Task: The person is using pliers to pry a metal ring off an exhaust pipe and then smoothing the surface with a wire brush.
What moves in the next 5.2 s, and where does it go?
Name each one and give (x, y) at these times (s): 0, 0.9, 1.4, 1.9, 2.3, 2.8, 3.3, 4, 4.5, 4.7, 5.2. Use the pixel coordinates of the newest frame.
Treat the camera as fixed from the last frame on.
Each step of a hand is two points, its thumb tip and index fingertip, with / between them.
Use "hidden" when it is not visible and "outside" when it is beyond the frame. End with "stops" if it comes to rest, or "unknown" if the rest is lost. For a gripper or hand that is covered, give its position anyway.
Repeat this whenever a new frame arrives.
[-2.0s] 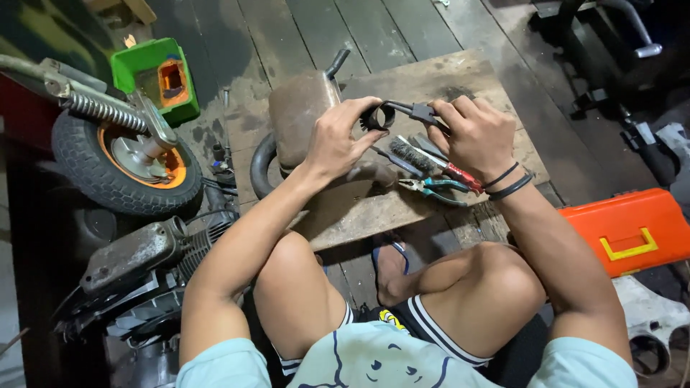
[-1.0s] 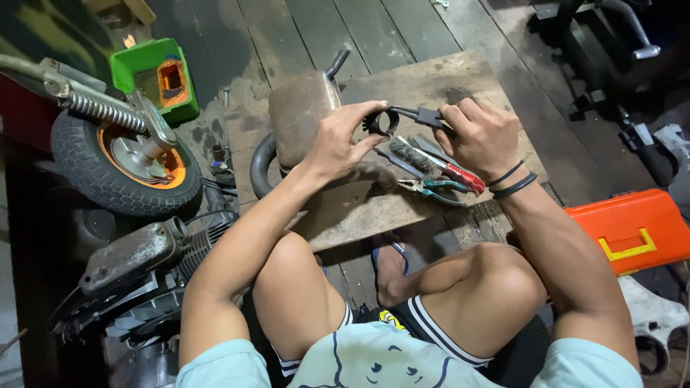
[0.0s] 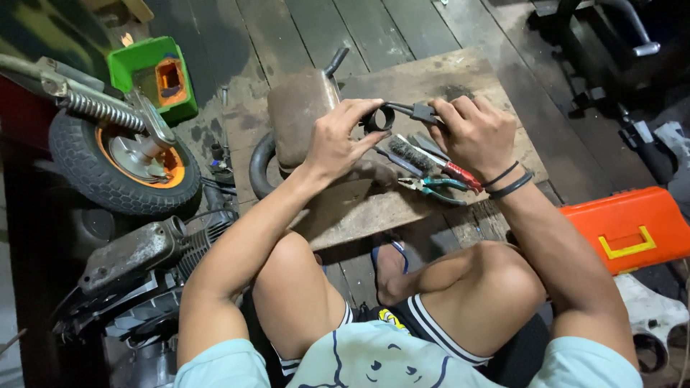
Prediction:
finned black metal ring: (377, 119) (375, 117) (377, 119) (379, 121) (374, 111) (380, 111) (384, 104) (384, 117) (391, 118) (392, 118) (374, 118)
black bent-nose pliers: (424, 113) (425, 113) (425, 113) (425, 113) (481, 78) (429, 95) (418, 91) (419, 91) (428, 98) (428, 96) (406, 104)
right hand: (432, 118)/(439, 102) (432, 116)/(438, 98) (432, 114)/(441, 98) (436, 117)/(440, 99) (469, 100)/(468, 81) (414, 119)/(411, 113) (401, 114)/(401, 114) (402, 116)/(401, 119) (411, 117)/(409, 116) (411, 117)/(409, 116) (395, 126)/(397, 127)

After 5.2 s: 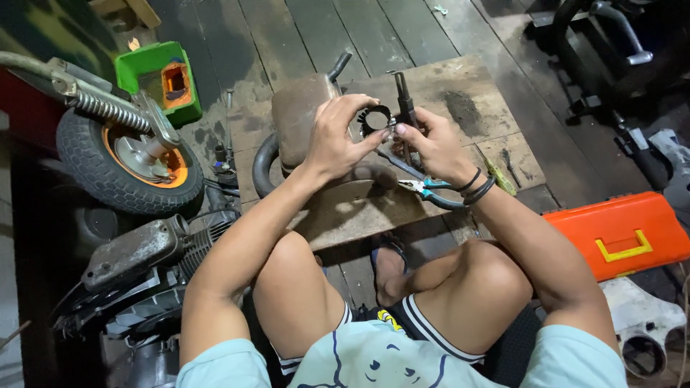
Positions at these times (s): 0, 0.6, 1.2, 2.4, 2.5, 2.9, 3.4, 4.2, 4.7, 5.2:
finned black metal ring: (375, 120) (372, 119) (376, 112) (369, 119) (369, 119) (371, 122) (369, 122) (400, 138) (517, 156) (534, 174)
black bent-nose pliers: (406, 107) (421, 106) (434, 111) (416, 118) (415, 118) (413, 118) (413, 119) (418, 114) (525, 136) (550, 153)
left hand: (388, 133)/(378, 104) (391, 134)/(377, 101) (382, 130)/(367, 109) (383, 125)/(368, 104) (383, 124)/(370, 104) (384, 125)/(369, 107) (381, 124)/(369, 107) (407, 148)/(401, 124) (404, 158)/(404, 138) (441, 174)/(445, 155)
right hand: (396, 128)/(397, 129) (414, 125)/(414, 112) (420, 118)/(425, 108) (413, 124)/(421, 105) (413, 124)/(421, 104) (414, 129)/(421, 106) (418, 127)/(422, 100) (412, 136)/(413, 131) (530, 149)/(537, 148) (551, 170)/(555, 170)

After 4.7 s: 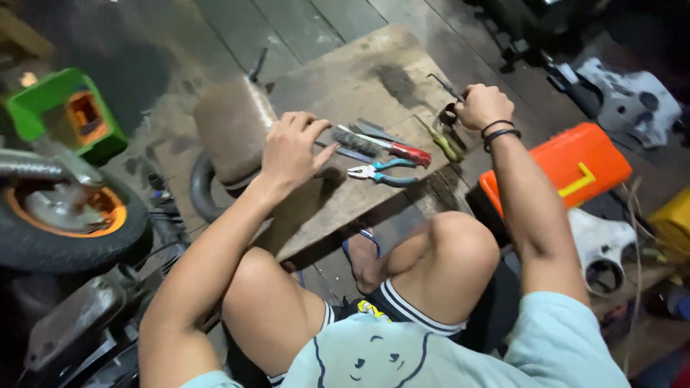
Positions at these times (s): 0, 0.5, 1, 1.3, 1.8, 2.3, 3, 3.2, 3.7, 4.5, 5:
finned black metal ring: (450, 114) (469, 129) (462, 135) stops
black bent-nose pliers: (453, 93) (480, 105) (453, 89) (378, 116) (360, 126) hidden hidden hidden hidden hidden (358, 144)
left hand: (334, 146)/(328, 126) (376, 154)/(375, 133) (363, 146)/(360, 124) (308, 129)/(309, 116) (196, 175)/(188, 170) (194, 199)/(193, 195) (238, 177)/(214, 152) (227, 169)/(194, 145) (246, 178)/(221, 144) (231, 176)/(198, 167) (231, 188)/(208, 174)
right hand: (460, 106)/(466, 102) (483, 121)/(487, 120) (449, 101)/(458, 95) (383, 128)/(390, 116) (373, 130)/(375, 116) (331, 141)/(334, 132) (321, 144)/(324, 136) (322, 144)/(323, 135) (320, 145)/(320, 137) (310, 146)/(310, 134) (247, 171)/(231, 138)

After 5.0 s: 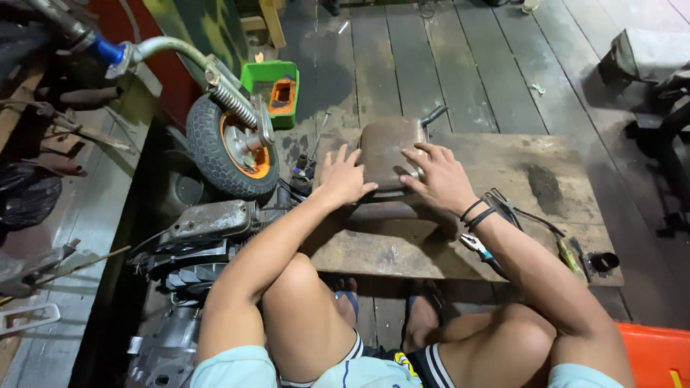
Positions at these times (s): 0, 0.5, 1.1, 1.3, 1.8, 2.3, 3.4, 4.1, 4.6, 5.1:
left hand: (374, 187)/(361, 169) (364, 178)/(371, 165) (366, 191)/(357, 177) (381, 195)/(395, 170) (365, 181)/(364, 155) (386, 189)/(376, 155) (354, 178)/(347, 166) (370, 189)/(370, 172) (356, 218)/(356, 199) (356, 220)/(354, 203)
right hand: (402, 179)/(404, 150) (410, 177)/(410, 150) (434, 170)/(441, 167) (413, 189)/(409, 174) (448, 171)/(448, 162) (405, 178)/(403, 159) (403, 217)/(401, 201) (395, 219)/(400, 206) (397, 216)/(412, 204) (395, 216)/(415, 205)

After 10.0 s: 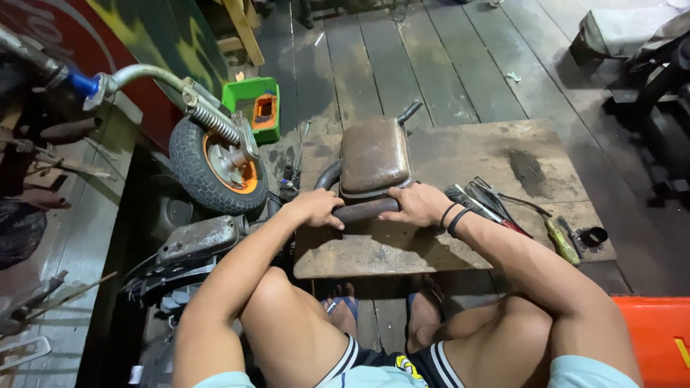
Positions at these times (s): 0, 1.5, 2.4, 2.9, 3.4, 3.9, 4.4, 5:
red-handled wire brush: (488, 212) hidden (479, 201) (484, 201) (428, 150) (357, 146) (368, 155) (393, 143)
left hand: (344, 228)/(339, 209) (353, 211)/(347, 197) (405, 195)/(404, 181) (385, 195)/(388, 178) (382, 168)/(377, 152) (361, 142)/(349, 137) (363, 143)/(351, 126) (373, 148)/(369, 127)
right hand: (382, 216)/(398, 203) (397, 190)/(412, 184) (472, 209)/(488, 205) (477, 201)/(497, 201) (436, 157)/(447, 152) (365, 169)/(382, 159) (381, 144)/(385, 133) (401, 144)/(392, 149)

